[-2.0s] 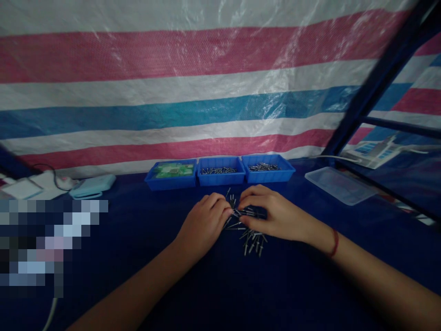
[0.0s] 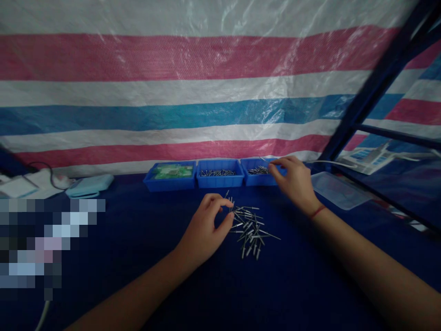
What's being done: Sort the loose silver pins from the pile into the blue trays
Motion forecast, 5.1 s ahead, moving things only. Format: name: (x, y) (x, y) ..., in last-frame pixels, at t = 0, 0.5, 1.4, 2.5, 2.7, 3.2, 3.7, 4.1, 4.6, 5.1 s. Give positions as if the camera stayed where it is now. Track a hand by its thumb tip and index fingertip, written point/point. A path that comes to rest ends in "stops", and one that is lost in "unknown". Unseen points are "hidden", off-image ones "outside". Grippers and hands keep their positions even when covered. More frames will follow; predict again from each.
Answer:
silver pin: hidden hidden (233, 207) (237, 197) (266, 159) hidden hidden hidden hidden hidden
left hand: (231, 214)/(234, 207) (234, 230)/(235, 226) (230, 207)/(233, 207) (225, 202)/(230, 199) (226, 212)/(231, 207) (230, 230)/(228, 228) (230, 203)/(232, 206) (226, 203)/(231, 204) (234, 208)/(238, 211) (236, 210)/(240, 210)
right hand: (270, 167)/(269, 167) (248, 197)/(246, 200) (236, 212)/(233, 216) (250, 193)/(250, 198) (268, 166)/(267, 167) (252, 190)/(249, 182) (232, 226)/(224, 217) (241, 204)/(237, 207) stops

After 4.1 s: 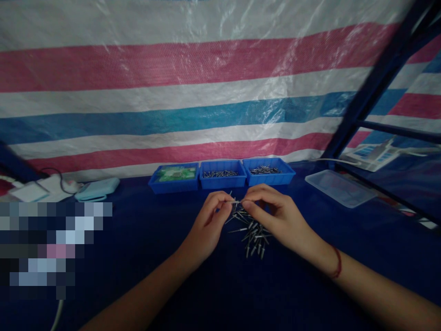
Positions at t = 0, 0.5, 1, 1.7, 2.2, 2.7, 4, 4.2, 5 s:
silver pin: hidden hidden hidden hidden hidden (236, 211) (238, 205) (241, 201) (276, 155)
left hand: (229, 203)/(235, 204) (238, 208)/(241, 211) (240, 210)/(244, 210) (240, 209)/(235, 206) (239, 231)/(240, 220) (232, 211)/(235, 215) (232, 205)/(234, 204) (231, 205)/(234, 203) (233, 213)/(232, 209)
right hand: (245, 204)/(241, 207) (245, 207)/(242, 207) (245, 206)/(243, 206) (240, 211)/(237, 212) (272, 168)/(274, 163) (249, 203)/(241, 200) (239, 210)/(237, 211) (243, 204)/(244, 205) (280, 163)/(280, 162)

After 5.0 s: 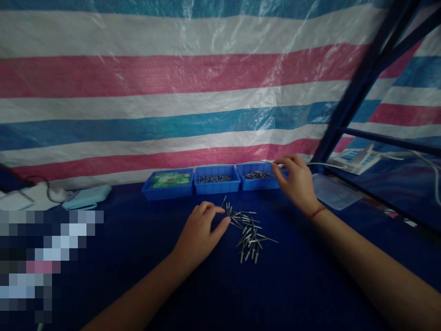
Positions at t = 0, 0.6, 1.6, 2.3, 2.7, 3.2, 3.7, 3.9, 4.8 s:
left hand: (227, 219)/(226, 214) (221, 217)/(223, 220) (227, 213)/(228, 213) (225, 211)/(228, 210) (225, 212)/(230, 212) (238, 232)/(236, 226) (233, 227)/(234, 229) (228, 214)/(232, 216) (231, 214)/(234, 217)
right hand: (271, 168)/(271, 168) (244, 203)/(241, 202) (235, 213)/(230, 215) (236, 210)/(232, 206) (238, 213)/(234, 209) (262, 171)/(261, 169) (252, 190)/(247, 187) (238, 214)/(229, 209) (236, 211)/(234, 212)

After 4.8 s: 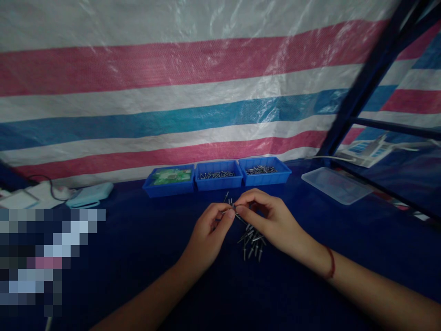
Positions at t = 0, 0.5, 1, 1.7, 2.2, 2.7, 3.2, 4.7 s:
left hand: (233, 212)/(236, 214) (231, 213)/(228, 213) (248, 239)/(242, 227) (234, 239)/(227, 233) (232, 211)/(235, 220) (236, 213)/(240, 216) (234, 213)/(235, 213) (231, 220)/(232, 225)
right hand: (238, 208)/(236, 209) (233, 214)/(229, 218) (275, 169)/(276, 163) (248, 204)/(245, 205) (240, 215)/(236, 214) (239, 209)/(239, 211) (239, 210)/(236, 210) (249, 203)/(243, 202)

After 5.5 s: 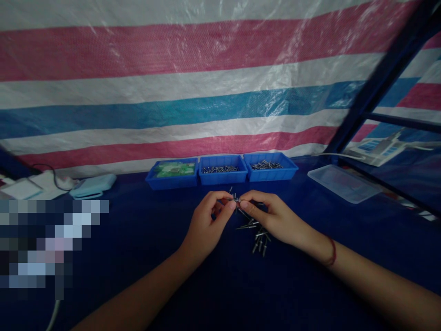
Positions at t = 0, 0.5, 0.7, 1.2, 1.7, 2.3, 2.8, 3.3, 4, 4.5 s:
silver pin: (236, 200) (237, 203) (237, 202) (239, 198) (275, 162) hidden hidden hidden hidden hidden
left hand: (232, 203)/(232, 201) (232, 203)/(234, 203) (232, 203)/(234, 202) (233, 204)/(237, 204) (246, 225)/(254, 221) (239, 219)/(240, 222) (235, 206)/(237, 202) (232, 205)/(237, 203) stops
right hand: (239, 203)/(236, 210) (238, 208)/(233, 211) (238, 206)/(234, 207) (242, 201)/(241, 201) (278, 161)/(279, 160) (254, 202)/(247, 202) (243, 203)/(236, 205) (239, 207)/(234, 212) (239, 207)/(238, 212) (242, 202)/(244, 201)

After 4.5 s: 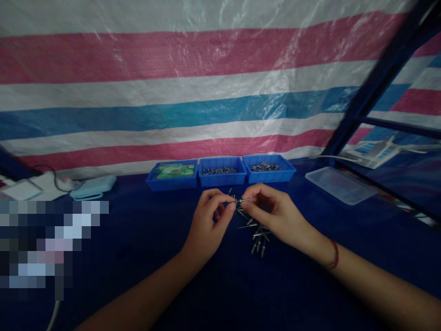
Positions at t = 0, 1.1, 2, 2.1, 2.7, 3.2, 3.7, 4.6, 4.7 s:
silver pin: hidden hidden (238, 203) (238, 203) (237, 205) (242, 200) (274, 153) hidden hidden
pile of silver pins: (256, 230) (256, 230) (256, 230) (256, 230) (256, 230) (256, 230) (256, 230) (256, 215) (247, 212)
left hand: (232, 205)/(236, 203) (234, 213)/(236, 217) (231, 205)/(236, 202) (230, 204)/(234, 203) (229, 206)/(235, 204) (230, 207)/(236, 204) (236, 212)/(240, 205) (235, 216)/(232, 206) (232, 212)/(230, 197)
right hand: (242, 203)/(244, 202) (263, 183)/(257, 183) (244, 204)/(238, 206) (242, 205)/(237, 207) (241, 209)/(236, 212) (245, 203)/(242, 202) (276, 163)/(270, 160) (263, 254)/(243, 192) (253, 261)/(236, 192)

